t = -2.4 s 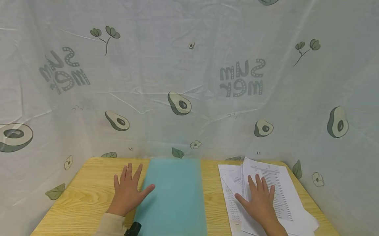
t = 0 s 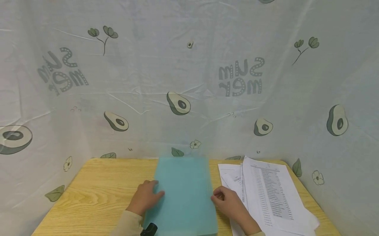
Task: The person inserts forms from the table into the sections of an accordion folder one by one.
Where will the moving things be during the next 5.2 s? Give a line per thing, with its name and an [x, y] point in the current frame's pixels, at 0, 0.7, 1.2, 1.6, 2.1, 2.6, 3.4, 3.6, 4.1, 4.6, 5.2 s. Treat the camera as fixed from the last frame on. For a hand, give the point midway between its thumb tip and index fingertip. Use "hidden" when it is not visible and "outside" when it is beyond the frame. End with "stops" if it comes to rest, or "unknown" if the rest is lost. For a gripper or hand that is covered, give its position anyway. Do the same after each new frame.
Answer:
translucent teal accordion folder: [182, 195] [181, 193] [178, 192] [177, 190] [176, 190] [174, 190] [176, 192] [175, 192] [175, 193] [173, 193] [171, 192]
left hand: [165, 187] [199, 193] [207, 198] [198, 189] [191, 181] [188, 183] [170, 174] [166, 174] [172, 174] stops
right hand: [215, 196] [212, 186] [206, 186] [207, 191] [208, 204] [206, 205] [204, 206] [204, 205] [205, 206] [204, 205] [202, 208]

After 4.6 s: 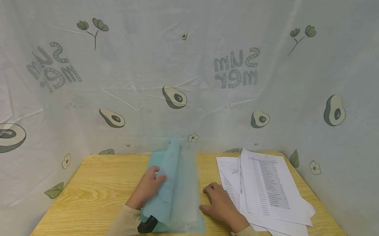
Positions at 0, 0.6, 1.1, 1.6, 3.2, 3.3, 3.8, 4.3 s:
translucent teal accordion folder: [172, 189] [171, 189] [170, 185] [171, 187] [170, 188] [170, 188] [168, 185] [167, 184]
white form with long printed list: [271, 186] [271, 186] [271, 186] [270, 186] [242, 185] [240, 186] [238, 182] [235, 175]
left hand: [168, 174] [170, 172] [167, 165] [169, 165] [169, 165] [169, 165] [168, 162] [168, 162]
right hand: [203, 200] [202, 203] [204, 202] [247, 192] [265, 193] [265, 194] [263, 191] [261, 178]

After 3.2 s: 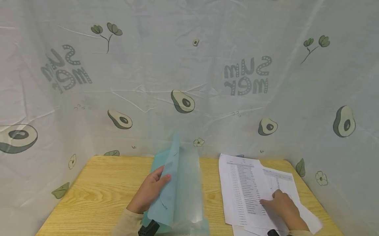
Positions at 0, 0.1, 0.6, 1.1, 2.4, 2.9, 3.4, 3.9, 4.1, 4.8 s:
translucent teal accordion folder: [176, 192] [176, 192] [174, 189] [173, 188] [173, 188] [172, 188] [172, 188] [168, 187] stops
white form with long printed list: [247, 191] [245, 192] [243, 188] [240, 181] [232, 169] [224, 167] [218, 170] [204, 176] [201, 177] [188, 179]
right hand: [271, 201] [270, 201] [269, 199] [267, 185] [258, 171] [252, 169] [246, 170] [230, 174] [226, 175] [210, 178]

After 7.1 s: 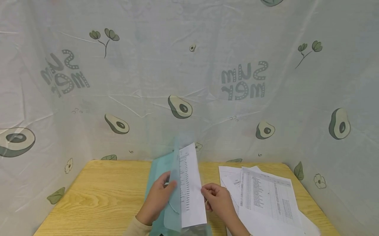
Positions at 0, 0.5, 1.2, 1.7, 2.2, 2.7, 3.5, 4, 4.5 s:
white form with half-page table: [269, 205] [269, 205] [269, 205] [269, 205] [269, 205] [269, 205] [271, 208] [264, 207] [258, 204]
right hand: [204, 190] [204, 192] [207, 191] [203, 192] [242, 194] [242, 205] [245, 206] [240, 200] [262, 199]

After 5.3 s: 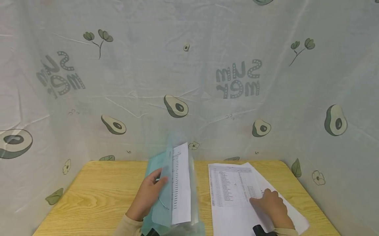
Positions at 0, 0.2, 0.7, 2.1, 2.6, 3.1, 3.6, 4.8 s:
white form with half-page table: [236, 200] [234, 200] [233, 198] [231, 180] [229, 178] [226, 179] [224, 180] [201, 186]
right hand: [262, 198] [261, 198] [256, 194] [255, 174] [254, 173] [250, 174] [248, 174] [220, 179]

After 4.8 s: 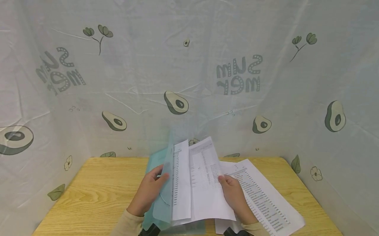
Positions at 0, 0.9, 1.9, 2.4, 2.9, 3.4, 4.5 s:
white form with half-page table: [201, 182] [195, 187] stops
right hand: [220, 176] [216, 182] [209, 185] [204, 188] [207, 190] [202, 191] [212, 188]

